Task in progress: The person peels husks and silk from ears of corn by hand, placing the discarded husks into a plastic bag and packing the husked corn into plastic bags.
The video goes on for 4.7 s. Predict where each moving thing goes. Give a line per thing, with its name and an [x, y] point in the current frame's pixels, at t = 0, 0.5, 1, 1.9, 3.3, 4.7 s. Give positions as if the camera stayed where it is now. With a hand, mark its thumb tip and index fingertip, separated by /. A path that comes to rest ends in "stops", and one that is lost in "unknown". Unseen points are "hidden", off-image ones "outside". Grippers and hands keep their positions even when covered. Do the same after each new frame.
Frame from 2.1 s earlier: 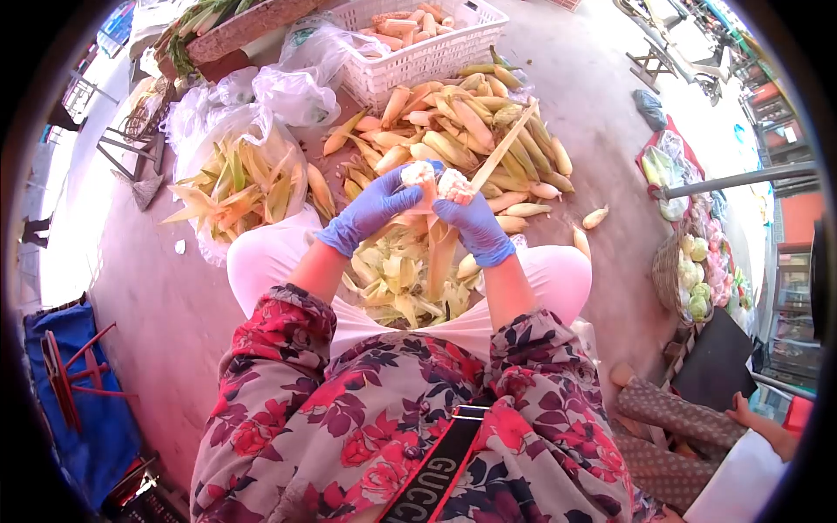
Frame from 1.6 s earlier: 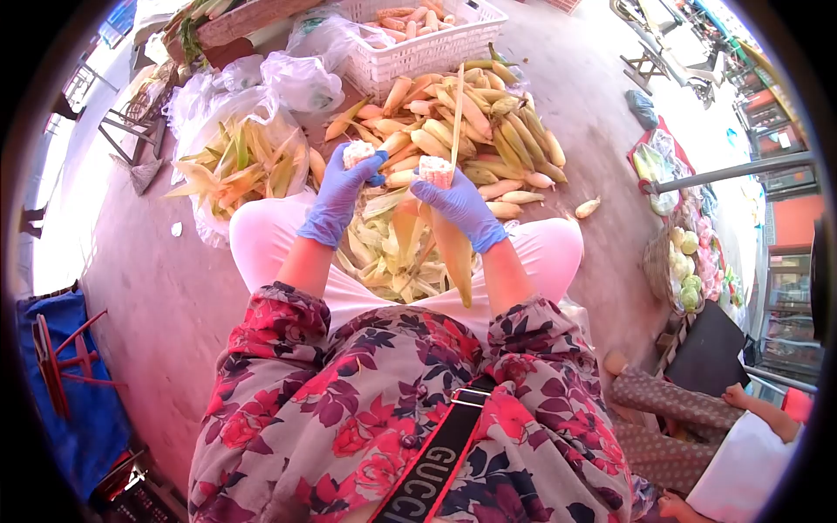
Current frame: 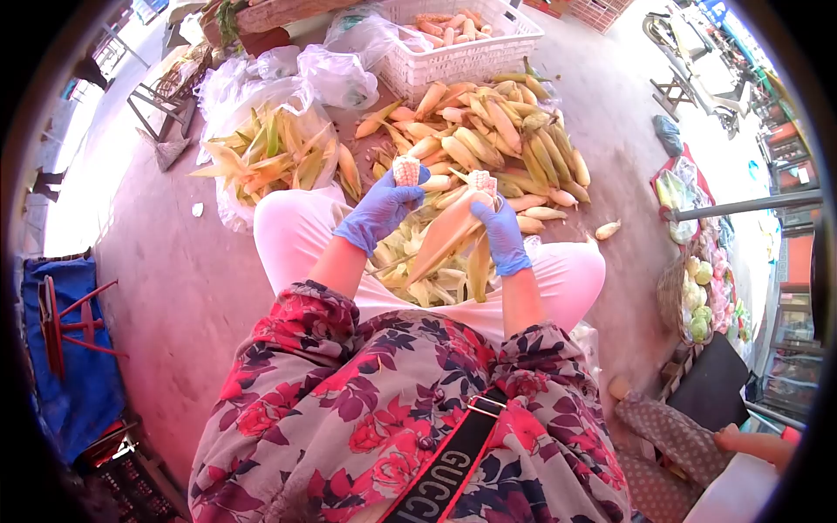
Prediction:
short husked corn piece: [407, 171] [447, 197] [454, 205] [435, 212] [426, 203] [426, 243]
corn piece with long hanging husks: [473, 199] [467, 189] [473, 187] [477, 214] [454, 209] [449, 256]
left hand: [419, 181]/[423, 167] [449, 217]/[450, 187] [442, 188]/[447, 190] [443, 214]/[439, 199] [430, 171]/[444, 181] [428, 247]/[418, 233]
right hand: [473, 204]/[473, 191] [458, 190]/[468, 169] [462, 188]/[470, 171] [480, 195]/[478, 190] [477, 173]/[463, 181] [426, 263]/[434, 249]

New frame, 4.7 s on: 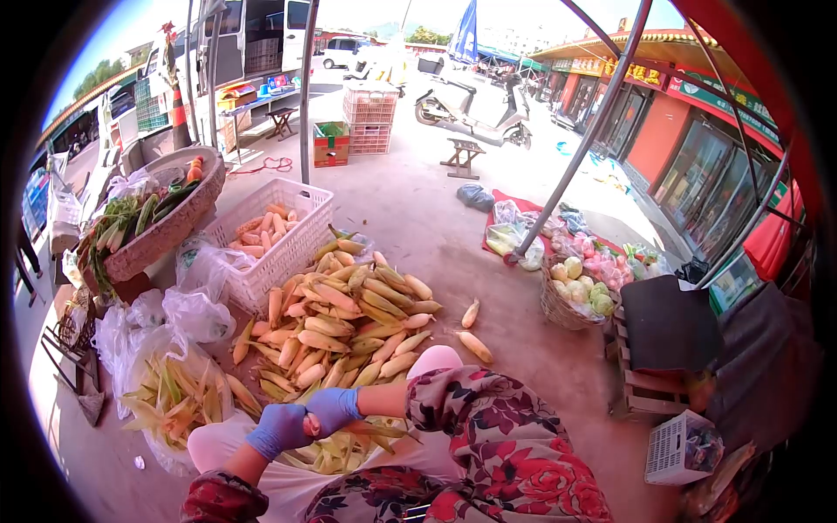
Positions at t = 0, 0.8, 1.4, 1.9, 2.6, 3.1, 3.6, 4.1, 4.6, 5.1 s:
short husked corn piece: [309, 424] [274, 378] [281, 427] [217, 393] [246, 400] [278, 267] hidden hidden hidden hidden
corn piece with long hanging husks: [330, 424] [294, 386] [290, 328] hidden hidden hidden hidden hidden hidden hidden
bunch of loose corn husks: [333, 451] [333, 451] [333, 451] [333, 451] [333, 451] [333, 451] [333, 451] [341, 449] [319, 424] [298, 401]
left hand: [312, 425]/[300, 419] [272, 384]/[263, 377] [285, 417]/[298, 427] [217, 395]/[222, 385] [258, 396]/[251, 396] [252, 391]/[246, 385] [251, 380]/[240, 379] [306, 429]/[280, 445] [309, 405]/[314, 413] [309, 403]/[303, 397]
right hand: [316, 437]/[317, 425] [279, 396]/[272, 386] [279, 291]/[286, 282] [223, 389]/[235, 388] [207, 379]/[210, 349] [288, 255]/[280, 266] [371, 418]/[394, 423] [366, 426]/[402, 440] [315, 418]/[315, 418] [287, 392]/[290, 395]

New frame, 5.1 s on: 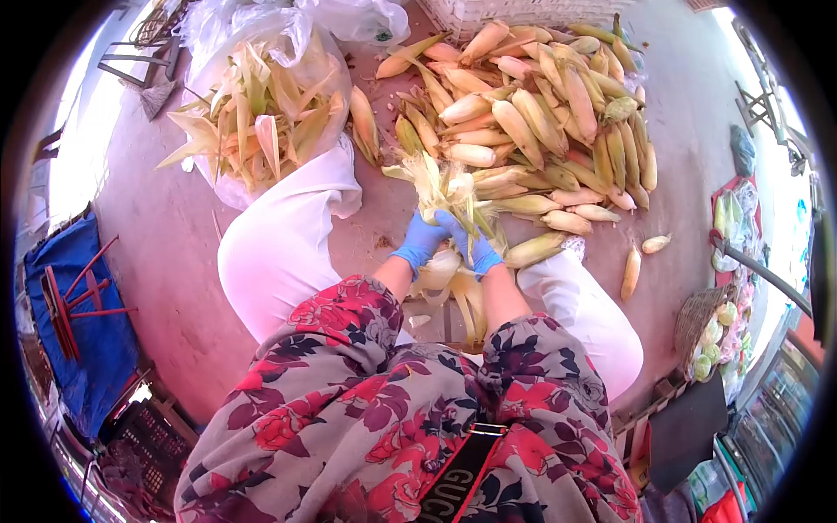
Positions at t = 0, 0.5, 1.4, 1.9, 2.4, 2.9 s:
bunch of loose corn husks: [442, 216] [263, 98] [250, 93] [229, 127] [243, 84] [261, 105]
clear plastic bag of husks: [262, 115] [262, 115] [262, 115] [263, 92] [273, 113] [273, 113]
left hand: [454, 222]/[451, 204] [269, 106]/[256, 91] [257, 107]/[250, 91] [225, 112]/[216, 102] [243, 90]/[227, 70] [390, 175]/[395, 145]
right hand: [441, 216]/[438, 206] [547, 233]/[542, 207] [332, 117]/[348, 130] [311, 100]/[316, 112] [438, 186]/[440, 194] [428, 188]/[447, 171]

